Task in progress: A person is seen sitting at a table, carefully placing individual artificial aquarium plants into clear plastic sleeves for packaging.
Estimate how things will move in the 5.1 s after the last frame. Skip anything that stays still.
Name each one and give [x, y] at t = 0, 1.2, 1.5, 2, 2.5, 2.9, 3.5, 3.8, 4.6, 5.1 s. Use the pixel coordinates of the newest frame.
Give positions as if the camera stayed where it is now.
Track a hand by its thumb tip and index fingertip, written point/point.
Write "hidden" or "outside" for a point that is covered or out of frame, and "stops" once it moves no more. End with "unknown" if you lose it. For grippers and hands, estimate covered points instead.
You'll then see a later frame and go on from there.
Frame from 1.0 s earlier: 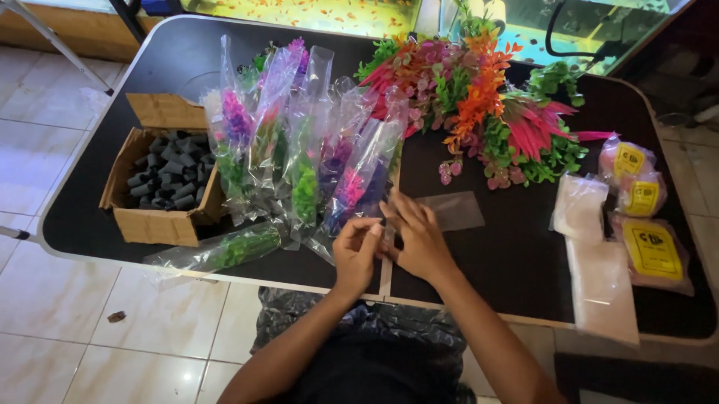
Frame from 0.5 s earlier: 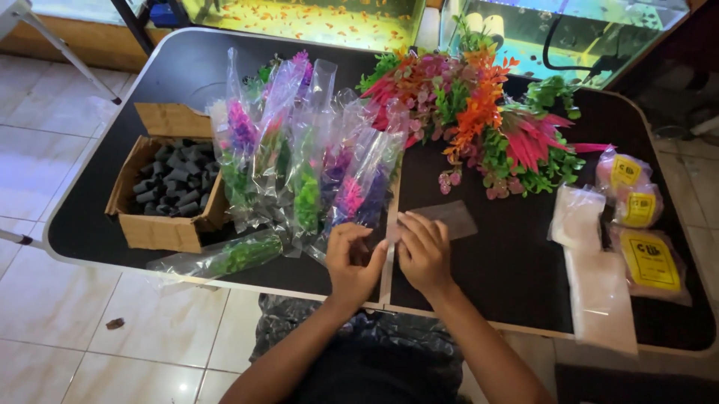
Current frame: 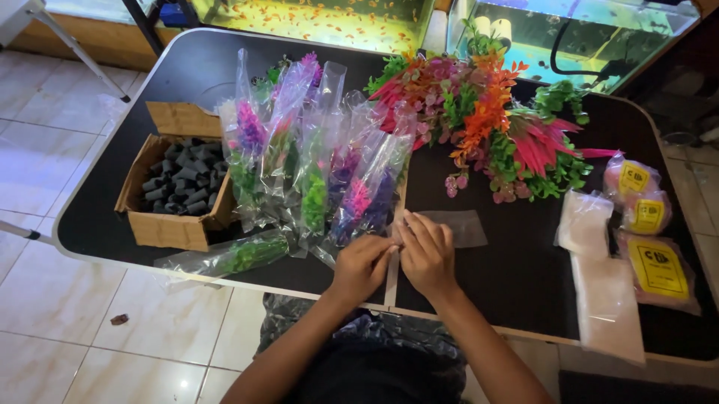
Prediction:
empty clear plastic sleeve: [439, 230] [436, 233] [434, 233] [438, 221] [435, 238] [428, 242] [420, 235] [416, 232] [411, 234] [405, 238]
left hand: [397, 248]/[398, 241] [392, 250]/[391, 252] [399, 251]/[391, 252] [397, 262]/[396, 262] [393, 257]/[396, 259] [388, 255]/[387, 256] [394, 264]/[400, 246] [389, 262]/[394, 248] [388, 266]/[395, 266] [378, 259]/[384, 258]
right hand: [408, 235]/[398, 224] [383, 271]/[406, 274] [387, 270]/[405, 269] [399, 262]/[405, 266] [403, 262]/[409, 271] [391, 276]/[396, 262] [396, 272]/[401, 259] [391, 268]/[401, 268] [397, 274]/[406, 269] [414, 269]/[416, 265]

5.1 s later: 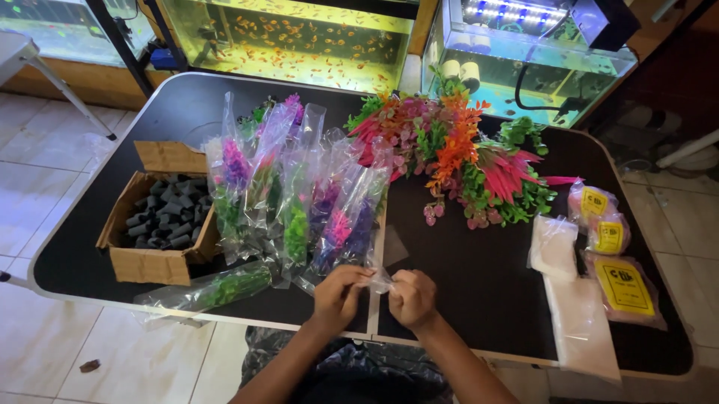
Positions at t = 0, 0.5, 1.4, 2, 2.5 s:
empty clear plastic sleeve: [385, 260] [378, 271] [380, 273] [383, 280] [379, 282]
left hand: [360, 281]/[366, 280] [352, 281]/[353, 278] [360, 279]/[344, 266] [379, 278]/[381, 281] [370, 283]/[374, 276]
right hand: [395, 291]/[397, 287] [372, 309]/[382, 275] [389, 293]/[391, 275] [382, 285]/[385, 273] [385, 280]/[387, 274]

